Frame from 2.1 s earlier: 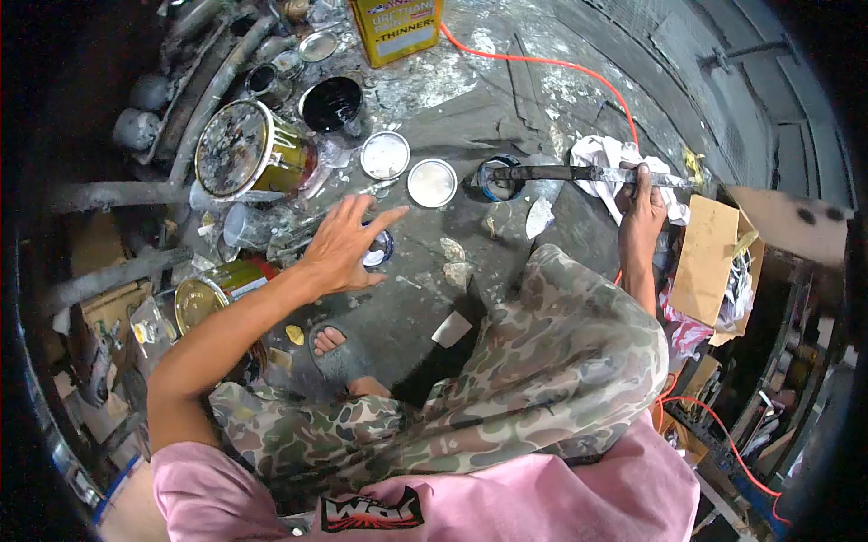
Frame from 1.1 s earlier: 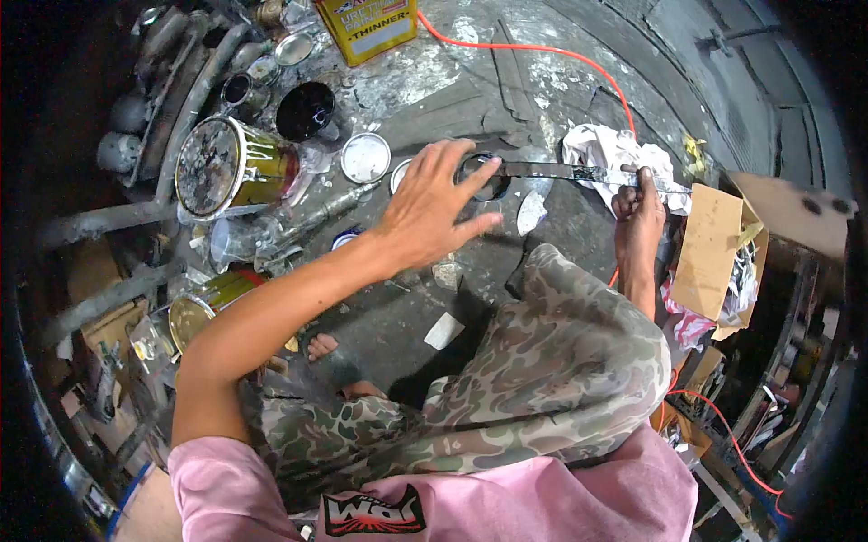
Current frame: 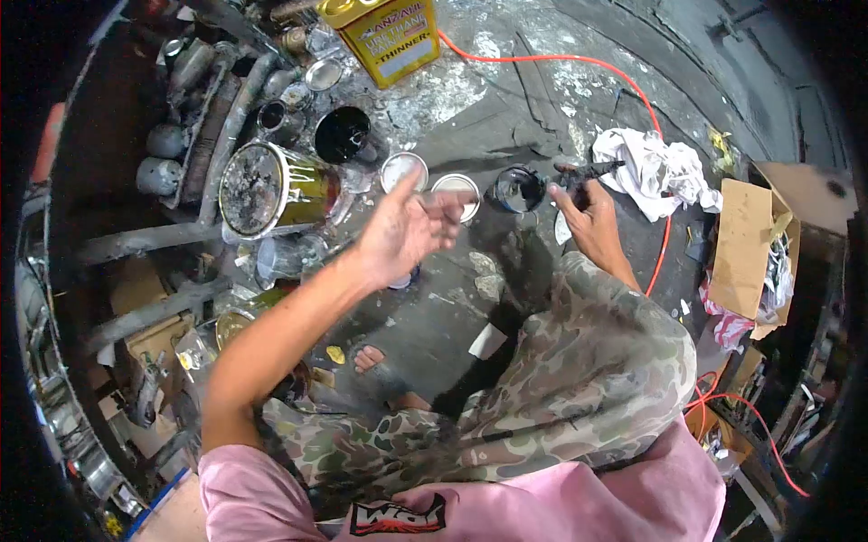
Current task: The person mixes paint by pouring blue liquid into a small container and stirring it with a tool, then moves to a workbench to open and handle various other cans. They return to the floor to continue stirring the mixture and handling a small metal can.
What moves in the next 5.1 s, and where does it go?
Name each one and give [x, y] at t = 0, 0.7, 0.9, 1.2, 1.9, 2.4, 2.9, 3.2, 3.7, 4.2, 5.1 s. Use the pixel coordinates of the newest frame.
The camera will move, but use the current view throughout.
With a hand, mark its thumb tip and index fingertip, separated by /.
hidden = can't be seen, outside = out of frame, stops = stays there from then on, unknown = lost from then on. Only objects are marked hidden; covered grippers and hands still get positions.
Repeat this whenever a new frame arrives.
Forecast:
small white test card: [487, 340] [487, 340] [487, 340] [482, 348] [498, 303] [500, 304] [514, 276] [504, 265] [509, 267] [504, 273] [500, 274]
left hand: [411, 158]/[467, 189] [410, 174]/[437, 189] [431, 190]/[454, 211] [438, 193]/[458, 216] [440, 197]/[471, 229] [367, 170]/[397, 196] [463, 259]/[477, 246] [475, 318]/[503, 269] [446, 300]/[493, 262] [452, 296]/[497, 258] [453, 307]/[494, 263]
right hand: [554, 184]/[564, 168] [539, 264]/[552, 263] [513, 312]/[523, 302] [493, 342]/[498, 330] [510, 308]/[512, 287] [506, 307]/[504, 287] [506, 282]/[515, 281] [513, 268]/[498, 272] [523, 272]/[498, 277] [518, 275]/[493, 282] [517, 272]/[492, 283]

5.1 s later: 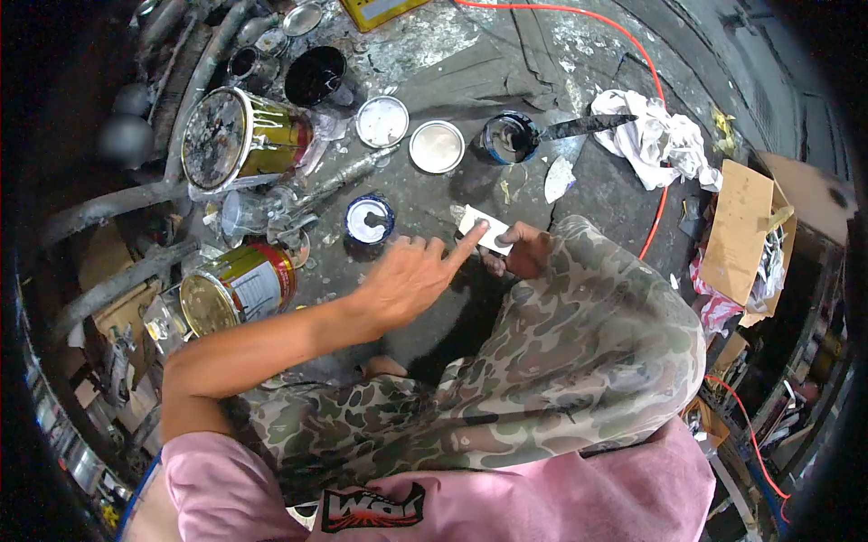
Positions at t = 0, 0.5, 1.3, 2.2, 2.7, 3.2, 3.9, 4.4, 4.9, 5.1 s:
small blue paint can: [370, 222] [370, 222] [370, 222] [370, 222] [342, 237] [353, 232] [385, 240] [426, 211] [545, 148] [577, 138]
small white lid with blue underside: [369, 220] [369, 220] [369, 220] [369, 220] [350, 229] [357, 227] [394, 232] [487, 229] [539, 214] [545, 213]
left hand: [430, 265]/[478, 217] [425, 252]/[465, 193] [431, 210]/[445, 192] [401, 293]/[426, 261] [378, 245]/[347, 191] [400, 230]/[383, 173] [406, 233]/[408, 177] [410, 211]/[416, 151] [440, 154]/[461, 91] [452, 142]/[479, 77]
right hand: [503, 229]/[474, 240] [502, 231]/[476, 242] [493, 242]/[488, 246] [565, 169]/[575, 153] [458, 232]/[462, 214] [412, 240]/[398, 223] [431, 241]/[423, 222] [502, 197]/[493, 199] [532, 195]/[527, 196] [535, 198]/[530, 202]

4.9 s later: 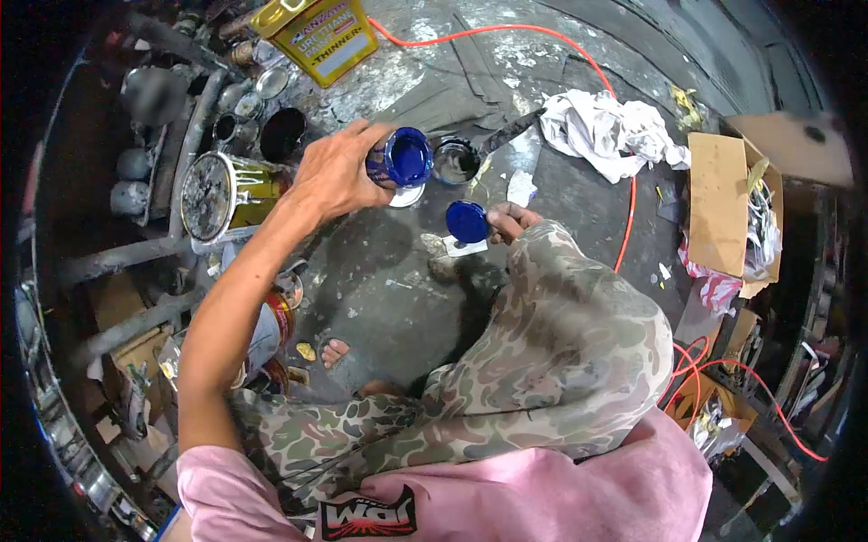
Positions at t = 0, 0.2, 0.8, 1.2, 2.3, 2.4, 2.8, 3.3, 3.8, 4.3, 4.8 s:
small blue paint can: [400, 159] [418, 144] [448, 142] [452, 141] [435, 143] [431, 146] [430, 155] [422, 153] [404, 154] [415, 144] [415, 152]
small white lid with blue underside: [467, 221] [475, 220] [486, 219] [494, 213] [497, 183] [496, 179] [472, 168] [473, 174] [505, 154] [480, 150] [490, 146]
left hand: [384, 187]/[393, 128] [391, 174]/[405, 114] [398, 171]/[425, 101] [398, 164]/[427, 98] [416, 174]/[413, 116] [410, 173]/[409, 117] [412, 180]/[417, 117] [404, 170]/[408, 111] [414, 193]/[411, 153] [428, 186]/[418, 156] [412, 177]/[402, 128]
right hand: [484, 209]/[483, 212] [490, 212]/[489, 217] [491, 209]/[491, 211] [500, 204]/[496, 205] [506, 177]/[504, 179] [505, 170]/[503, 173] [482, 161]/[481, 163] [488, 164]/[486, 166] [534, 153]/[524, 148] [504, 146]/[494, 145] [518, 143]/[500, 142]

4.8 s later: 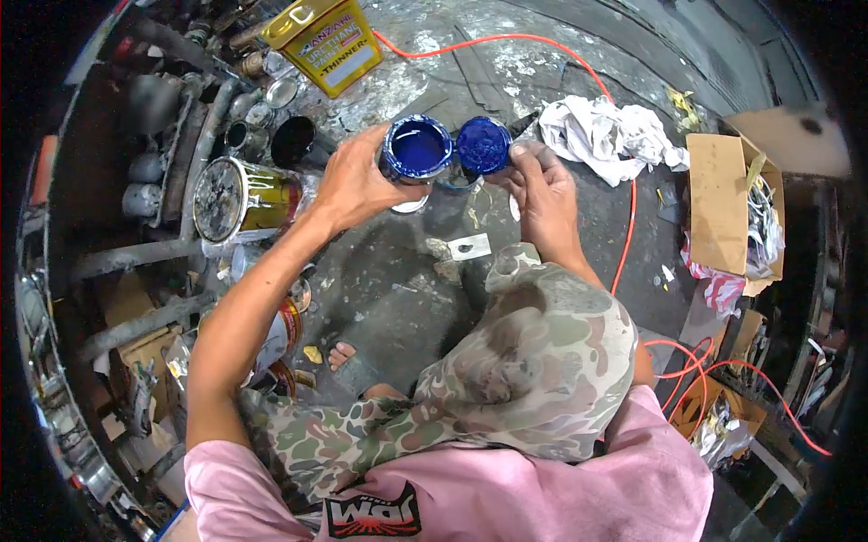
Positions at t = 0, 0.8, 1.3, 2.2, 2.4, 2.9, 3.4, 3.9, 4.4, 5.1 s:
paint-covered metal stirring blade: [518, 127] [518, 127] [483, 138] [488, 132] [481, 141] [476, 137] [487, 136] [486, 139] [529, 136] [514, 129]
small blue paint can: [415, 152] [383, 269] [387, 282] [385, 278] [385, 278] [382, 278] [385, 279] [385, 276] [372, 254] [371, 255]
small white lid with blue underside: [484, 145] [381, 264] [387, 281] [386, 279] [386, 279] [383, 278] [387, 279] [387, 276] [373, 254] [372, 255]
left hand: [415, 179]/[405, 134] [397, 289]/[390, 237] [390, 300]/[383, 239] [381, 280]/[388, 244] [378, 278]/[388, 242] [377, 280]/[386, 239] [389, 301]/[403, 239] [388, 300]/[405, 237] [375, 275]/[388, 212] [373, 275]/[388, 210]
right hand: [513, 144]/[498, 145] [409, 280]/[390, 269] [477, 144]/[485, 142] [481, 134]/[484, 134] [478, 143]/[488, 142] [474, 133]/[477, 133] [479, 135]/[483, 135] [477, 141]/[477, 135] [519, 131]/[517, 140] [521, 116]/[522, 136]

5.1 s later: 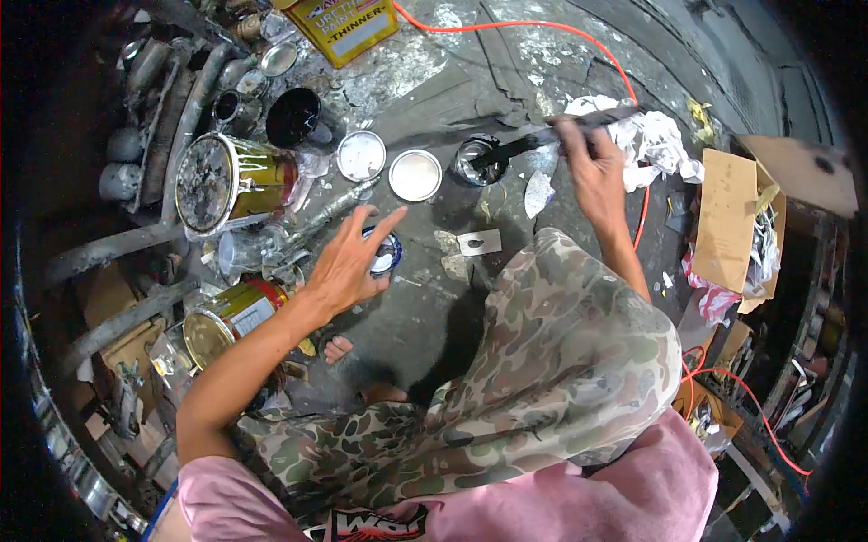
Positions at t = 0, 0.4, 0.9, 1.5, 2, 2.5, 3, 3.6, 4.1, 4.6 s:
paint-covered metal stirring blade: [559, 133] [517, 115] [515, 117] [515, 117] [515, 117] hidden hidden hidden hidden hidden
small blue paint can: [381, 253] [380, 255] [376, 251] [384, 256] [376, 253] [387, 253] [163, 310] hidden hidden hidden
small white lid with blue underside: [382, 253] [382, 255] [377, 251] [383, 256] [376, 251] [384, 253] [152, 314] hidden hidden hidden
left hand: [381, 274]/[404, 205] [383, 274]/[404, 205] [364, 260]/[364, 198] [363, 256]/[358, 197] [372, 268]/[373, 202] [373, 275]/[394, 208] [152, 365]/[83, 251] unknown
right hand: [568, 120]/[562, 139] [518, 131]/[529, 118] [438, 271]/[460, 259] [380, 264]/[402, 260] [394, 283]/[411, 276] [391, 316]/[383, 280] unknown

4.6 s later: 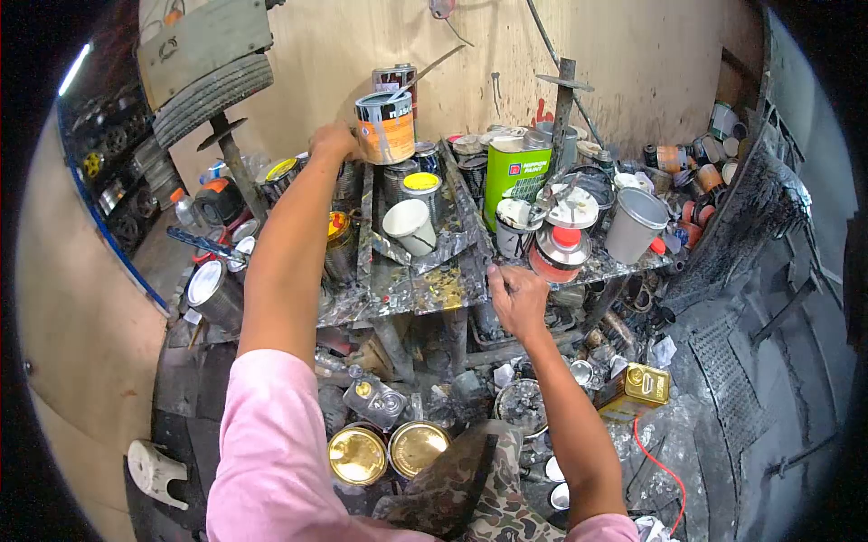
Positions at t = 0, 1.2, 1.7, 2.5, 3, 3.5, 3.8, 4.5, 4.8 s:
left hand: [353, 156]/[342, 134] [345, 147]/[341, 138] [301, 99]/[397, 124] [487, 467]/[482, 425] [456, 487]/[451, 473] [494, 469]/[498, 436] [497, 463]/[506, 443] [513, 466]/[523, 431] [514, 474]/[533, 429]

